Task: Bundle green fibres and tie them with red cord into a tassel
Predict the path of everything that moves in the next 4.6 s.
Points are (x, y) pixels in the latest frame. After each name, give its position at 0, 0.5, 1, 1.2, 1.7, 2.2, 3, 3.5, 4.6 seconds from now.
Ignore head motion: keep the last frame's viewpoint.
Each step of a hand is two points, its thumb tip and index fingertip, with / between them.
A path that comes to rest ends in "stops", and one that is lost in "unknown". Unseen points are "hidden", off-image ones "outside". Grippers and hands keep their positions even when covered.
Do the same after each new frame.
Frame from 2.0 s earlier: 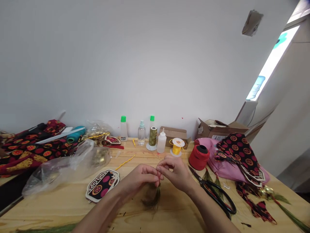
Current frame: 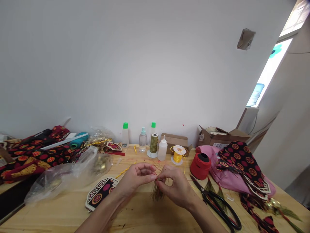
green fibre bundle: (157, 190) (152, 186) (153, 185) (153, 183) (153, 183) (151, 182) (149, 176) (151, 177) (143, 206)
thin red cord: (157, 170) (157, 169) (158, 172) (159, 171) (159, 171) (155, 168) (151, 170) (153, 164) (155, 175)
left hand: (156, 177)/(155, 171) (155, 170)/(156, 168) (156, 171)/(156, 170) (155, 170)/(155, 169) (155, 171)/(155, 169) (150, 166)/(151, 166) (150, 167)/(146, 169) (145, 160)/(146, 160) (154, 168)/(153, 173)
right hand: (159, 181)/(156, 185) (162, 172)/(160, 177) (163, 171)/(163, 176) (163, 169)/(163, 174) (165, 170)/(167, 175) (162, 180)/(164, 184) (158, 177)/(160, 182) (164, 165)/(165, 169) (166, 164)/(164, 162)

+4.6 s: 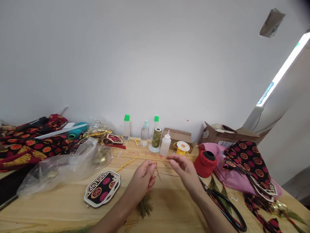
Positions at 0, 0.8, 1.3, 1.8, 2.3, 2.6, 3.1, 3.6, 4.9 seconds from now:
green fibre bundle: (145, 204) (153, 194) (155, 188) (157, 183) (160, 177) (161, 179) (163, 186) (157, 198) (152, 203)
thin red cord: (158, 172) (168, 171) (160, 172) (163, 178) (165, 173) (166, 174) (165, 176) (166, 183) (168, 182)
left hand: (157, 164)/(156, 169) (166, 175)/(171, 187) (162, 170)/(155, 185) (161, 169)/(162, 188) (165, 177)/(159, 190) (166, 178)/(162, 191) (167, 174)/(174, 183) (166, 179)/(165, 199) (167, 181)/(169, 195)
right hand: (171, 161)/(168, 158) (175, 158)/(172, 165) (158, 180)/(156, 172) (165, 176)/(165, 187) (166, 169)/(168, 174) (166, 173)/(164, 172) (166, 176)/(162, 178) (167, 184)/(162, 188) (169, 180)/(167, 186)

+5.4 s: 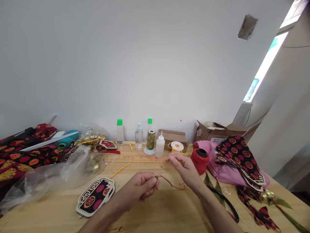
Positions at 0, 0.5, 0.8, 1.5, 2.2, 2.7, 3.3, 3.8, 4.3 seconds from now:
green fibre bundle: (143, 199) (137, 198) (130, 199) (131, 203) (132, 201) (132, 202) (132, 205) (137, 207) (136, 208)
thin red cord: (170, 183) (156, 171) (157, 170) (156, 173) (157, 178) (157, 176) (158, 179) (157, 183) (160, 183)
left hand: (158, 178)/(157, 190) (145, 172)/(140, 183) (146, 177)/(140, 188) (148, 176)/(141, 187) (149, 176)/(144, 186) (151, 176)/(147, 186) (156, 177)/(152, 188) (159, 186)/(156, 199) (159, 183)/(157, 197)
right hand: (171, 158)/(166, 163) (166, 180)/(163, 187) (178, 157)/(173, 163) (170, 162)/(168, 161) (159, 176)/(162, 179) (162, 170)/(163, 175) (162, 166)/(162, 172) (156, 175)/(155, 179) (160, 169)/(160, 174)

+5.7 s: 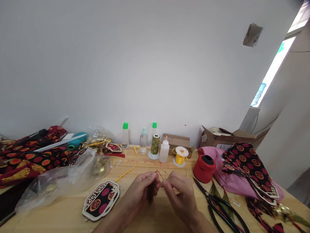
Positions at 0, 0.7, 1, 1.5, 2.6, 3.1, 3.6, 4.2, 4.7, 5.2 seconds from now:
green fibre bundle: (151, 192) (146, 202) (150, 195) (152, 194) (143, 195) (146, 199) (141, 204) (147, 191) (143, 203) (142, 205)
left hand: (157, 172)/(158, 185) (161, 176)/(156, 188) (162, 176)/(161, 191) (161, 178)/(160, 191) (153, 171)/(154, 182) (158, 176)/(160, 190) (158, 174)/(153, 188) (157, 176)/(155, 185) (159, 177)/(159, 192) (160, 178)/(159, 191)
right hand: (163, 183)/(161, 191) (160, 179)/(160, 181) (159, 178)/(161, 183) (158, 177)/(162, 183) (166, 171)/(167, 178) (160, 181)/(158, 185) (162, 186)/(157, 189) (157, 189)/(150, 197) (162, 180)/(160, 183) (164, 176)/(163, 182)

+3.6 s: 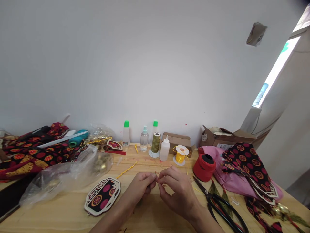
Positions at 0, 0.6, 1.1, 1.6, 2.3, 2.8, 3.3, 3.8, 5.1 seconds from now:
green fibre bundle: (142, 200) (148, 188) (144, 200) (143, 201) (140, 203) (139, 205) (140, 204) (144, 200) (143, 202)
thin red cord: (157, 175) (156, 174) (159, 176) (161, 178) (161, 178) (162, 180) (161, 179) (159, 173) (160, 171)
left hand: (159, 172)/(154, 185) (158, 173)/(155, 183) (160, 174)/(159, 189) (161, 175)/(160, 188) (162, 175)/(161, 188) (160, 179)/(159, 189) (161, 178)/(161, 189) (161, 174)/(161, 187) (160, 171)/(154, 184)
right hand: (163, 183)/(158, 186) (158, 187)/(151, 193) (163, 178)/(160, 181) (164, 173)/(163, 179) (165, 171)/(164, 176) (170, 164)/(170, 170) (164, 170)/(164, 176) (162, 177)/(159, 181) (162, 178)/(158, 180)

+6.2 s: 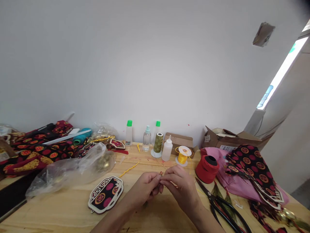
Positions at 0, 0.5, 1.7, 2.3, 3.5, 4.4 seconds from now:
thin red cord: (162, 174) (163, 178) (164, 181) (163, 176) (167, 181) (164, 181)
right hand: (164, 179)/(161, 182) (164, 178)/(161, 176) (164, 174)/(162, 185) (166, 173)/(165, 182) (165, 172)/(165, 181) (163, 177)/(164, 183)

